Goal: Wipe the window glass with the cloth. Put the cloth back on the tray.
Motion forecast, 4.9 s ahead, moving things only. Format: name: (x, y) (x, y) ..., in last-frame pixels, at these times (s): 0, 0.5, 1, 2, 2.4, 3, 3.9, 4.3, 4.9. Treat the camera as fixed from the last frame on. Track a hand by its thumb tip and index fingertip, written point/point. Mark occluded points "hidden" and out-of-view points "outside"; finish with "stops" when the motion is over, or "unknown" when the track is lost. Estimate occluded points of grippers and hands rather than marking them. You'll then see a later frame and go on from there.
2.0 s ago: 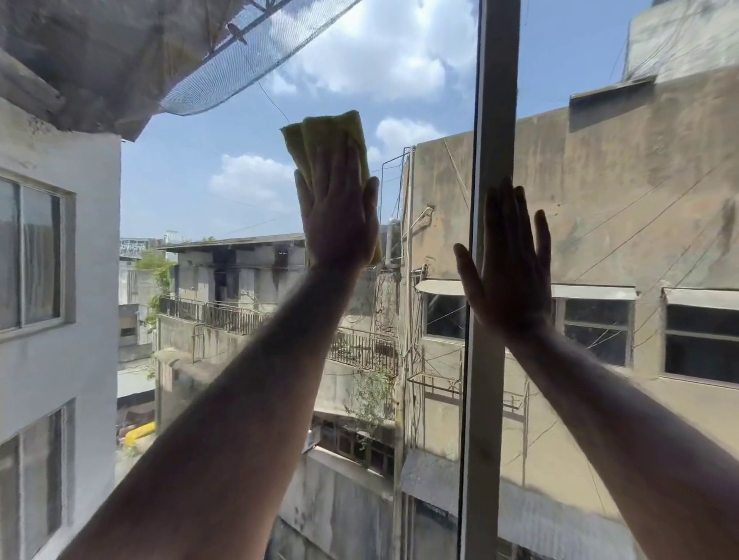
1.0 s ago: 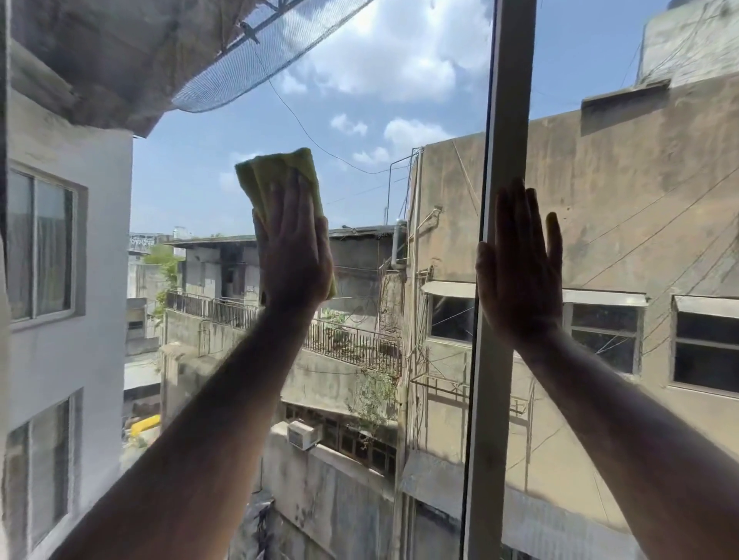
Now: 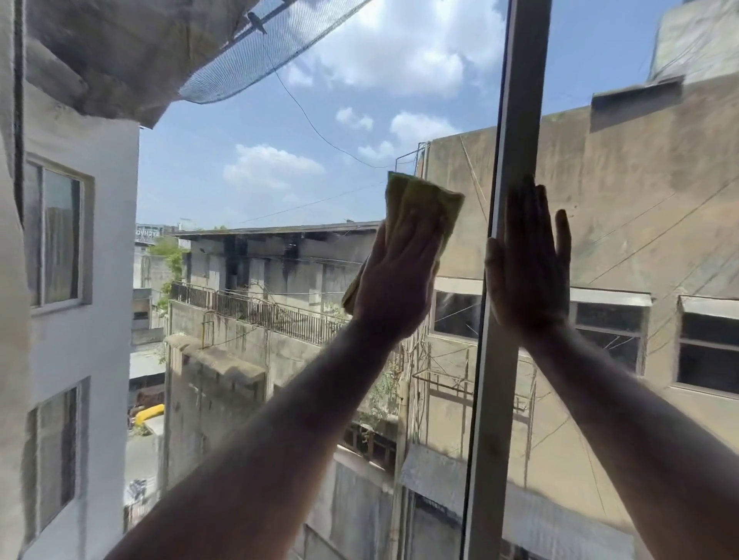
folded green cloth: (406, 240) (385, 238) (281, 225) (369, 271) (285, 193) (361, 242) (365, 315) outside outside
left hand: (427, 255)/(432, 211) (411, 253)/(406, 208) (322, 221)/(290, 185) (394, 297)/(391, 254) (328, 186)/(284, 162) (341, 195)/(353, 164) (324, 287)/(313, 278) outside outside
right hand: (502, 237)/(523, 185) (502, 237)/(523, 188) (500, 238)/(525, 186) (501, 235)/(522, 184) (501, 237)/(523, 187) (504, 236)/(523, 185) (392, 355)/(402, 351) outside outside

